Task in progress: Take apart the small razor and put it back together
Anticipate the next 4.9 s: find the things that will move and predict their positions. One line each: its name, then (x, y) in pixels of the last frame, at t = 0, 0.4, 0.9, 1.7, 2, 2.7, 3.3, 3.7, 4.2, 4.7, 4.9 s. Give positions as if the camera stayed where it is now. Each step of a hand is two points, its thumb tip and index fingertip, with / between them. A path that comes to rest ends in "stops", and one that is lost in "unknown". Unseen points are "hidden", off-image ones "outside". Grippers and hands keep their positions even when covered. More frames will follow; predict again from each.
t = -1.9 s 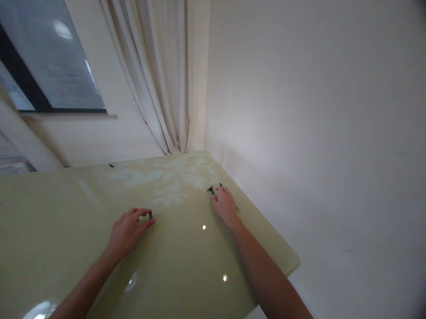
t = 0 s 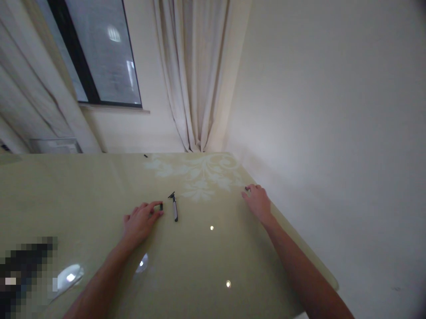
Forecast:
silver and black razor handle: (175, 208) (175, 208) (174, 209) (170, 200) (206, 217) (201, 232) (202, 226) (215, 206) (245, 197) (234, 201) (228, 208)
green and black razor cartridge: (171, 195) (172, 196) (172, 195) (172, 184) (210, 196) (200, 229) (203, 224) (206, 219) (230, 197) stops
white toothbrush with dark bristles: (249, 191) (227, 201) (187, 202) (192, 206) stops
left hand: (160, 209)/(161, 204) (171, 214)/(170, 207) (179, 219)/(175, 209) (174, 213)/(170, 223) (205, 235)/(198, 242) (198, 238)/(198, 222) (200, 229)/(198, 216) (203, 223)/(199, 209) (231, 203)/(225, 194) (161, 210)/(151, 197) (163, 211)/(157, 203)
right hand: (243, 194)/(243, 190) (237, 206)/(230, 200) (187, 212)/(184, 203) (204, 209)/(201, 215) (210, 209)/(204, 218) (204, 229)/(208, 245) (205, 225)/(211, 238) (221, 201)/(217, 217) (250, 185)/(244, 194) (235, 188)/(230, 198) (225, 195)/(222, 205)

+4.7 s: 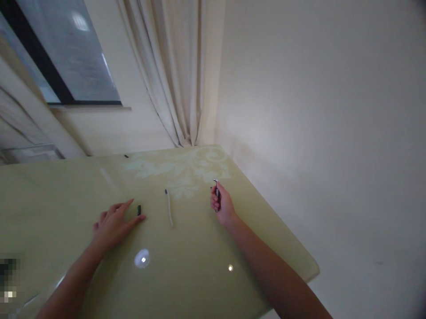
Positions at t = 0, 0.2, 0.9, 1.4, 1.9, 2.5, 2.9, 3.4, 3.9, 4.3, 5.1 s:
silver and black razor handle: (218, 194) (210, 202) (192, 208) (197, 217) (195, 213) (192, 215) (191, 214) (191, 215) stops
green and black razor cartridge: (139, 210) (138, 211) (178, 219) (178, 217) (176, 215) (174, 214) (174, 212) (174, 213) (175, 215) stops
left hand: (142, 210)/(132, 199) (144, 212)/(140, 203) (185, 226)/(183, 210) (177, 212)/(180, 225) (178, 220)/(184, 210) (176, 219)/(178, 205) (176, 220)/(178, 205) (177, 220)/(179, 205) (179, 221)/(180, 207) (179, 222)/(180, 209) (180, 225)/(180, 209)
right hand: (217, 181)/(213, 191) (205, 189)/(203, 200) (183, 214)/(182, 217) (181, 223)/(185, 219) (188, 218)/(186, 211) (186, 218)/(181, 217) (186, 217)/(182, 218) (186, 218)/(182, 219) (185, 218)/(181, 221) stops

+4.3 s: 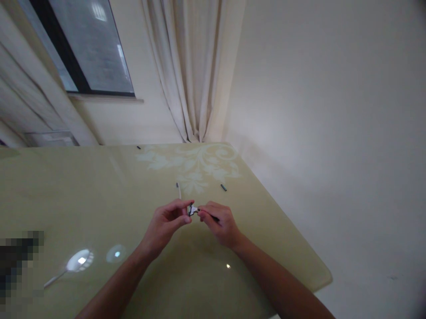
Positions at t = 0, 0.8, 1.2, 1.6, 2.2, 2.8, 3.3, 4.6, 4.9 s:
silver and black razor handle: (204, 212) (206, 213) (217, 194) (236, 185) hidden hidden (236, 192) stops
green and black razor cartridge: (190, 210) (191, 212) (205, 188) (229, 179) stops
green and black razor cartridge: (224, 187) (224, 187) (224, 187) (224, 187) (221, 186) (219, 186) (187, 212) (189, 219) (184, 215)
white toothbrush with dark bristles: (180, 196) (180, 196) (182, 200) (182, 201) (220, 192) (247, 188) (206, 208) (206, 210) (201, 210)
left hand: (193, 217)/(193, 203) (193, 219)/(193, 204) (183, 205)/(180, 208) (181, 209)/(176, 218) (212, 206)/(207, 214) (223, 189)/(219, 187) (188, 220)/(186, 206) (190, 224)/(188, 212) (185, 220)/(182, 208)
right hand: (199, 214)/(194, 215) (199, 216)/(195, 217) (211, 195)/(209, 193) (230, 185)/(230, 186) (225, 180)/(216, 186) (245, 174)/(235, 181) (192, 211)/(196, 219) (202, 206)/(196, 216) (198, 212)/(195, 213)

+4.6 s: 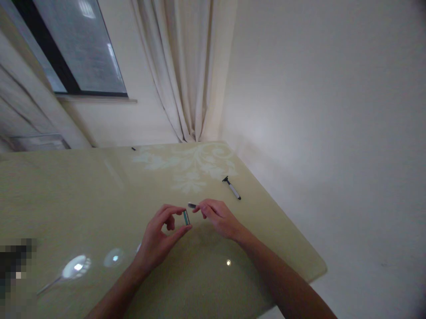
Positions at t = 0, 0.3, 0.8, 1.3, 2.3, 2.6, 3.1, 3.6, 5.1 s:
white toothbrush with dark bristles: (204, 208) (199, 209) (200, 210) (199, 215) (200, 210) (198, 213) (199, 216) (198, 218) (197, 219)
right hand: (200, 204)/(194, 215) (196, 211)/(193, 213) (195, 213)/(192, 217) (195, 213)/(192, 218) (195, 212)/(196, 220) (194, 214)/(194, 220) stops

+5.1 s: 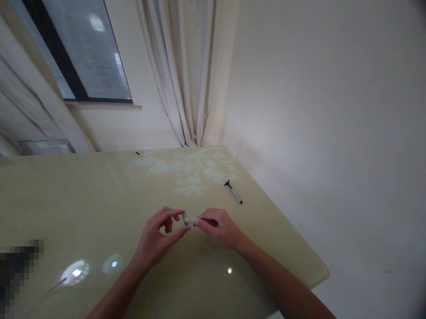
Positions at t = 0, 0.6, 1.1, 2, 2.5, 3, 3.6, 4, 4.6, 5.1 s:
green and black razor cartridge: (184, 219) (186, 219) (186, 219) (185, 218) (185, 218) (186, 218) (189, 222) (198, 220) (221, 194) (220, 195)
white toothbrush with dark bristles: (201, 222) (202, 217) (204, 216) (201, 221) (202, 221) (201, 221) (204, 215) (243, 185) (248, 188) (244, 189)
left hand: (187, 225)/(185, 212) (187, 225)/(185, 212) (187, 225)/(185, 213) (187, 223)/(185, 212) (187, 224)/(185, 212) (189, 225)/(186, 213) (190, 228)/(188, 215) (198, 227)/(196, 216) (221, 198)/(218, 191) (223, 199)/(218, 190)
right hand: (198, 220)/(197, 226) (198, 220)/(199, 227) (198, 220)/(200, 227) (197, 221)/(200, 229) (197, 221)/(199, 229) (197, 222)/(198, 229) (198, 218)/(199, 225) (241, 181)/(235, 185) (248, 190)/(244, 191) (244, 188)/(242, 186)

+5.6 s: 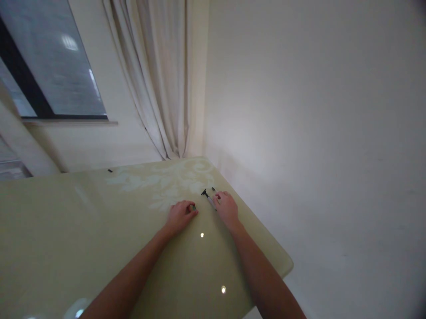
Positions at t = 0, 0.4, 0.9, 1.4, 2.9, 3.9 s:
silver and black razor handle: (211, 202) (209, 198) (171, 221) (163, 240) (166, 232) (158, 236)
green and black razor cartridge: (204, 191) (203, 192) (162, 209) (152, 237) (146, 227) (148, 236)
green and black razor cartridge: (194, 207) (139, 223) (129, 226) stops
left hand: (195, 210)/(195, 206) (139, 226)/(140, 220) (143, 229)/(144, 217) (154, 245)/(159, 227) (149, 234)/(151, 218) (152, 246)/(157, 225)
right hand: (215, 197)/(215, 197) (210, 200)/(208, 198) (168, 213)/(164, 223) (162, 234)/(160, 250) (163, 227)/(157, 233) (161, 234)/(162, 247)

